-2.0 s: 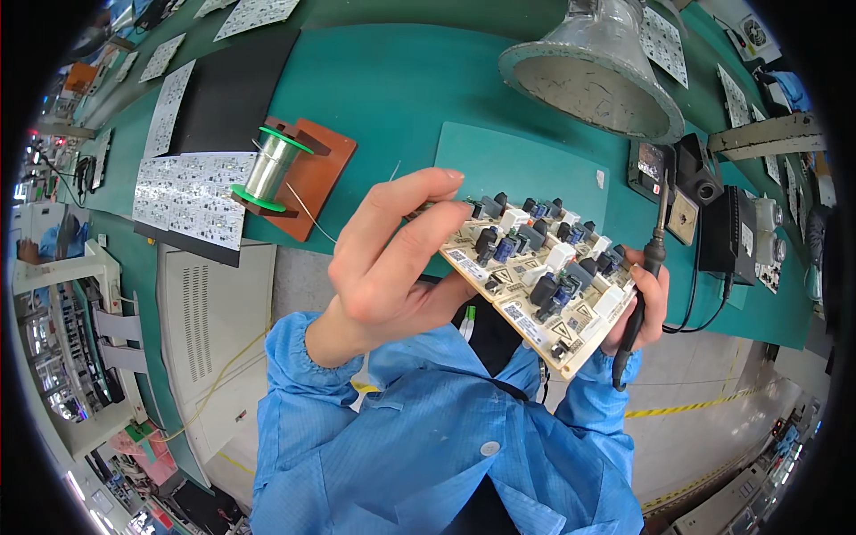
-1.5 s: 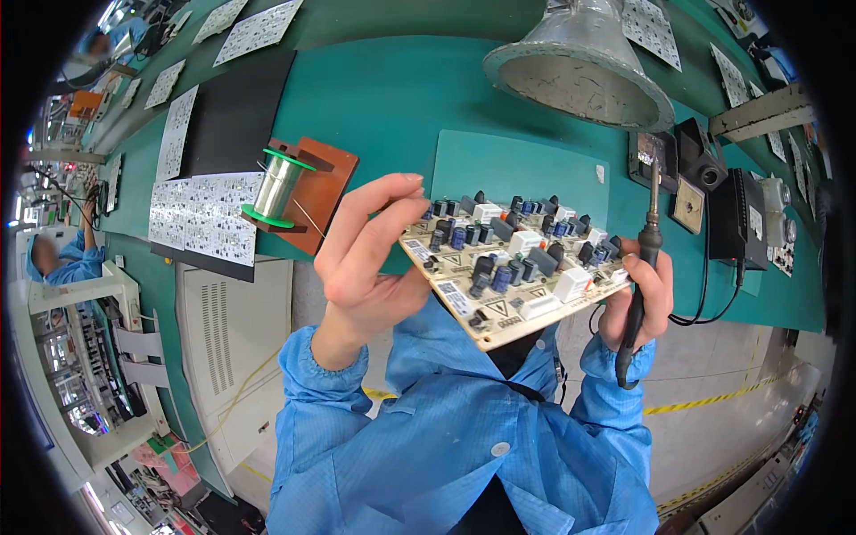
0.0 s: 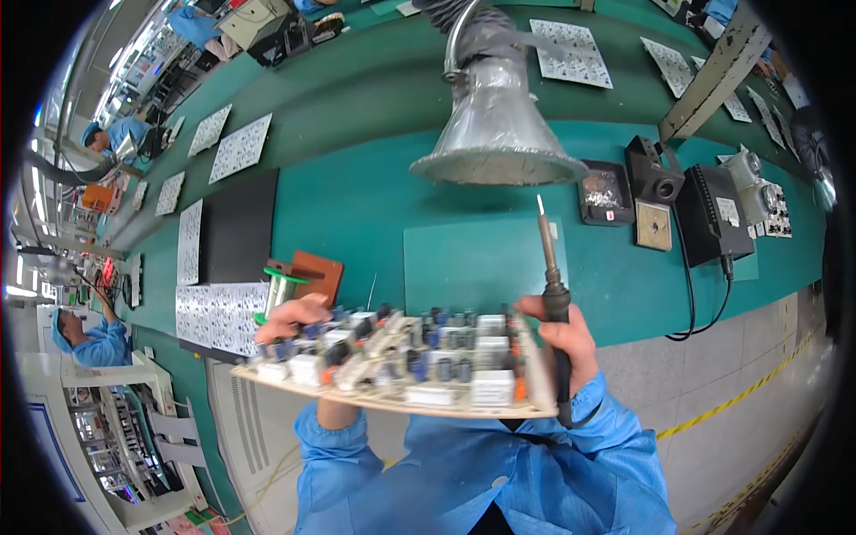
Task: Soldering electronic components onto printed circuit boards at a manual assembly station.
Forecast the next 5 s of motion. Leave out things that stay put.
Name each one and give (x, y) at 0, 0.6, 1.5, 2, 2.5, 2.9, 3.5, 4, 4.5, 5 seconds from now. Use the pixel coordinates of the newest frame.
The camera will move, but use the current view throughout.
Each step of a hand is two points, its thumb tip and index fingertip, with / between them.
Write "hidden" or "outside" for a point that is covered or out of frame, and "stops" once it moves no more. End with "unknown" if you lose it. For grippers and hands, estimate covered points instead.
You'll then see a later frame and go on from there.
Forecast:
white circuit board panel with capacitors: (401, 364) (328, 104) (326, 112) (324, 115) (316, 116) (316, 116) (316, 116) (316, 116) (316, 116) hidden
white circuit board panel with capacitors: (571, 53) (571, 53) (571, 53) (582, 53) (595, 52) (607, 52) (646, 357) (548, 256) (470, 282) (472, 287)
soldering iron with black handle: (556, 301) (605, 281) (658, 148) (627, 85) (596, 37) (681, 43) (812, 309) (647, 298) (565, 308) (509, 317)
thin silver solder wire: (370, 294) (370, 294) (370, 294) (370, 294) (370, 294) (370, 294) (370, 294) (370, 294) (370, 294) (338, 339)
left hand: (293, 345)/(293, 326) (291, 94)/(255, 107) (386, 113)/(346, 104) (395, 109)/(354, 100) (392, 107)/(351, 99) (393, 83)/(344, 72) (572, 402)/(530, 293) (470, 295)/(472, 285) (379, 296)/(359, 284) (375, 324)/(377, 324)
right hand: (514, 343)/(541, 320) (580, 310)/(596, 289) (636, 127)/(633, 113) (599, 80)/(595, 75) (607, 55)/(586, 28) (672, 48)/(669, 29) (776, 328)/(803, 335) (623, 305)/(666, 269) (541, 341)/(544, 339) (508, 343)/(495, 333)

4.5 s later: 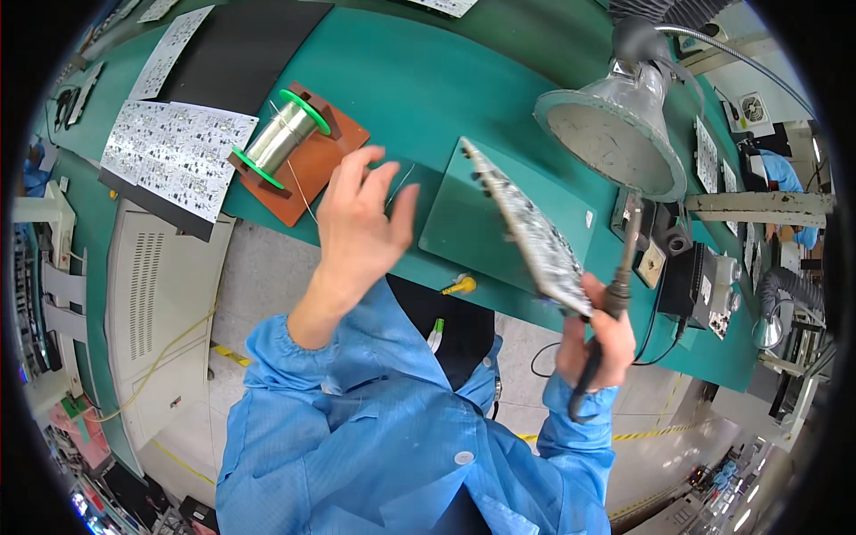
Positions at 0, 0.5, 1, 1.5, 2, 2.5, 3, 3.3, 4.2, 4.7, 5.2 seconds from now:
white circuit board panel with capacitors: (526, 227) (497, 231) stops
soldering iron with black handle: (615, 297) (527, 278) (544, 310) (541, 288) (485, 302) (486, 299) (484, 298) (497, 296) (502, 288) (489, 258) (497, 251)
thin silver solder wire: (316, 219) (353, 225) (398, 295) (325, 271) (325, 260) (326, 259) (327, 260) (320, 256) (316, 244) (329, 234) (329, 232)
left hand: (407, 191)/(395, 166) (385, 221)/(387, 223) (477, 355)/(479, 343) (399, 288)/(395, 286) (394, 273)/(389, 283) (401, 277)/(392, 280) (399, 275)/(392, 280) (394, 272)/(387, 278) (393, 254)/(386, 261) (412, 229)/(408, 233) (412, 231)/(406, 232)
right hand: (569, 316)/(592, 316) (510, 302)/(512, 288) (498, 346)/(537, 331) (541, 354)/(540, 304) (484, 324)/(489, 310) (486, 320)/(489, 307) (485, 319)/(489, 306) (497, 320)/(502, 306) (502, 311)/(509, 297) (489, 281)/(499, 267) (495, 272)/(503, 262)

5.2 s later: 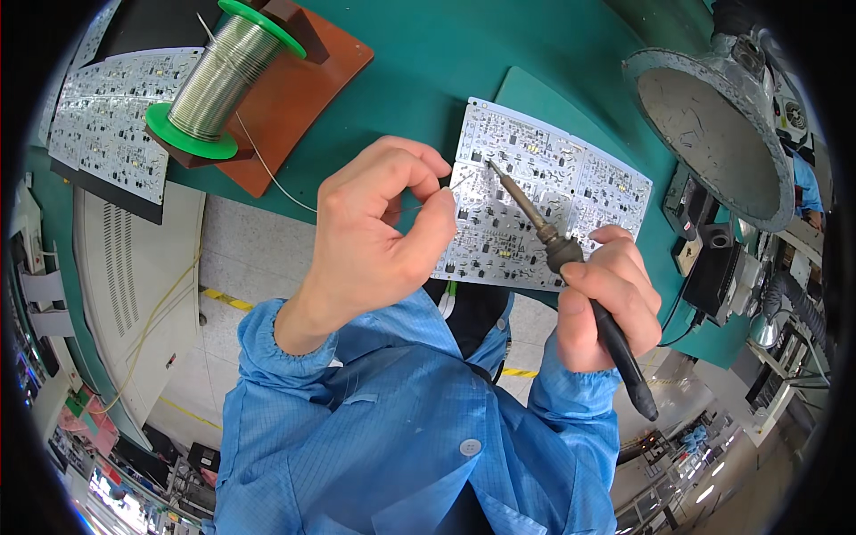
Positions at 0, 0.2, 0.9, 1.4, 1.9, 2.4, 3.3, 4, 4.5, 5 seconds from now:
soldering iron with black handle: (563, 254) (576, 249) (561, 192) (594, 210) (613, 247) (558, 191) (697, 265) (647, 280) (590, 282) (631, 294)
thin silver solder wire: (314, 210) (311, 203) (327, 176) (324, 175) (321, 175) (325, 175) (317, 172) (368, 210) (386, 204) (389, 216)
left hand: (437, 199)/(429, 203) (435, 185)/(426, 192) (454, 136)/(449, 146) (453, 137)/(443, 145) (448, 134)/(439, 144) (454, 135)/(444, 145) (443, 123)/(439, 129) (491, 209)/(508, 203) (503, 209)/(524, 209) (506, 223)/(528, 222)
right hand: (558, 285)/(568, 270) (575, 283)/(585, 263) (559, 224)/(573, 203) (590, 243)/(604, 221) (603, 279)/(625, 256) (557, 229)/(572, 204) (683, 295)/(698, 270) (627, 324)/(642, 289) (582, 312)/(594, 294) (627, 325)/(634, 299)

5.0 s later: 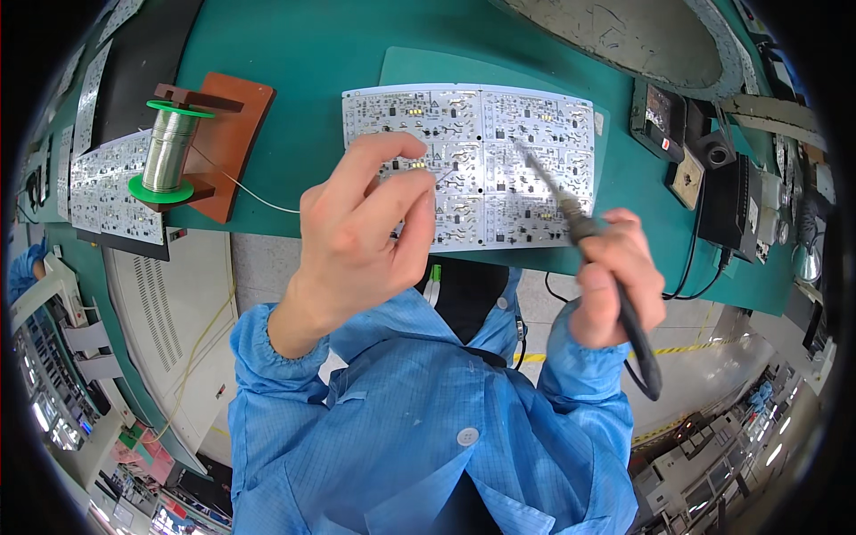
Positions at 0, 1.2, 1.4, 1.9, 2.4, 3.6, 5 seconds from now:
soldering iron with black handle: (584, 230) (591, 290) (585, 297) (583, 291) (601, 285) (586, 260) (629, 213)
thin silver solder wire: (296, 211) (350, 237) (351, 238) (352, 237) (346, 228) (340, 203) (326, 168)
left hand: (417, 191)/(432, 182) (464, 266)/(477, 263) (466, 263)/(476, 263) (468, 266)/(474, 260) (461, 243)/(474, 242) (458, 212)/(468, 211) (451, 162)/(462, 155)
right hand: (587, 269)/(592, 236) (605, 323)/(601, 298) (596, 330)/(593, 311) (596, 320)/(593, 303) (616, 319)/(610, 297) (595, 295)/(595, 278) (640, 247)/(637, 222)

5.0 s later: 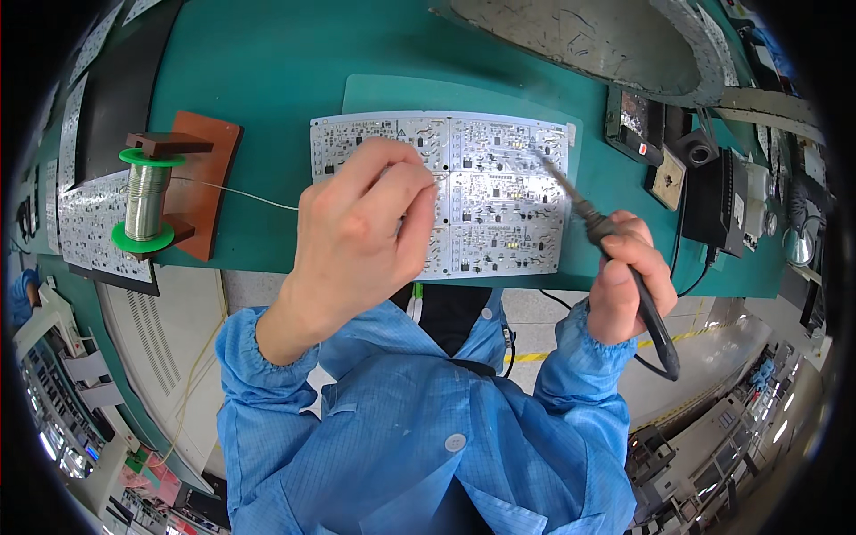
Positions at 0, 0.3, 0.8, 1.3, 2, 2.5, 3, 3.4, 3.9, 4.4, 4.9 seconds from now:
soldering iron with black handle: (602, 230) (648, 196) (550, 185) (543, 178) (641, 176) (646, 170) (618, 191) (609, 265) (597, 272) (607, 247) (642, 231)
thin silver solder wire: (294, 209) (280, 207) (296, 160) (300, 158) (202, 228) (203, 238) (204, 239) (273, 255) (357, 223) (359, 224) (205, 200)
left hand: (417, 191)/(426, 184) (412, 174)/(414, 167) (437, 136)/(440, 132) (436, 135)/(439, 129) (299, 187)/(300, 186) (269, 190)/(278, 164) (271, 190)/(279, 165) (376, 250)/(386, 248) (485, 242)/(496, 237) (487, 240)/(502, 233) (321, 167)/(322, 158)
right hand: (614, 265)/(611, 238) (641, 217)/(658, 190) (555, 225)/(562, 198) (551, 216)/(553, 191) (626, 198)/(641, 173) (624, 197)/(640, 171) (607, 227)/(619, 188) (625, 293)/(624, 256) (613, 294)/(612, 272) (631, 267)/(620, 244) (667, 257)/(654, 230)

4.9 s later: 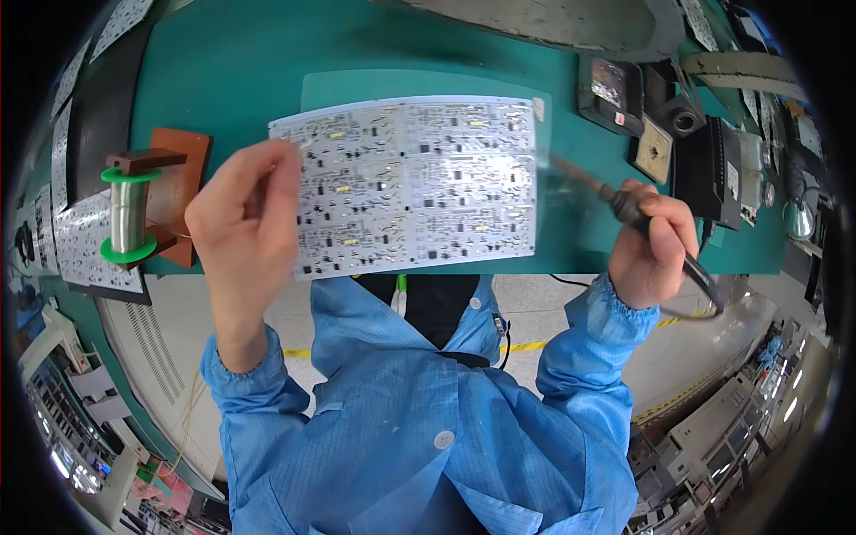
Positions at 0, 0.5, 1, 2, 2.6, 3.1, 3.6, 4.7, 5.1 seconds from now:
white circuit board panel with capacitors: (405, 185) (405, 185) (405, 177) (421, 249) (429, 272) (438, 286) (457, 294) (493, 258) (481, 242)
soldering iron with black handle: (629, 207) (632, 140) (591, 153) (622, 216) (634, 254) (636, 263) (638, 264) (651, 240) (650, 230)
thin silver solder wire: (185, 205) (202, 229) (233, 223) stops
left hand: (290, 164)/(290, 155) (258, 154)/(271, 135) (295, 154)/(289, 155) (289, 274)/(230, 275) (314, 333)/(278, 339) (345, 258)/(296, 215) (378, 272)/(334, 235) (393, 252)/(357, 210) (386, 242)/(337, 193)
right hand: (658, 234)/(642, 206) (631, 168)/(641, 143) (561, 187)/(595, 154) (574, 261)/(621, 228) (549, 296)/(591, 271) (567, 291)/(592, 284) (586, 293)/(608, 280) (586, 271)/(628, 250) (584, 253)/(624, 254)

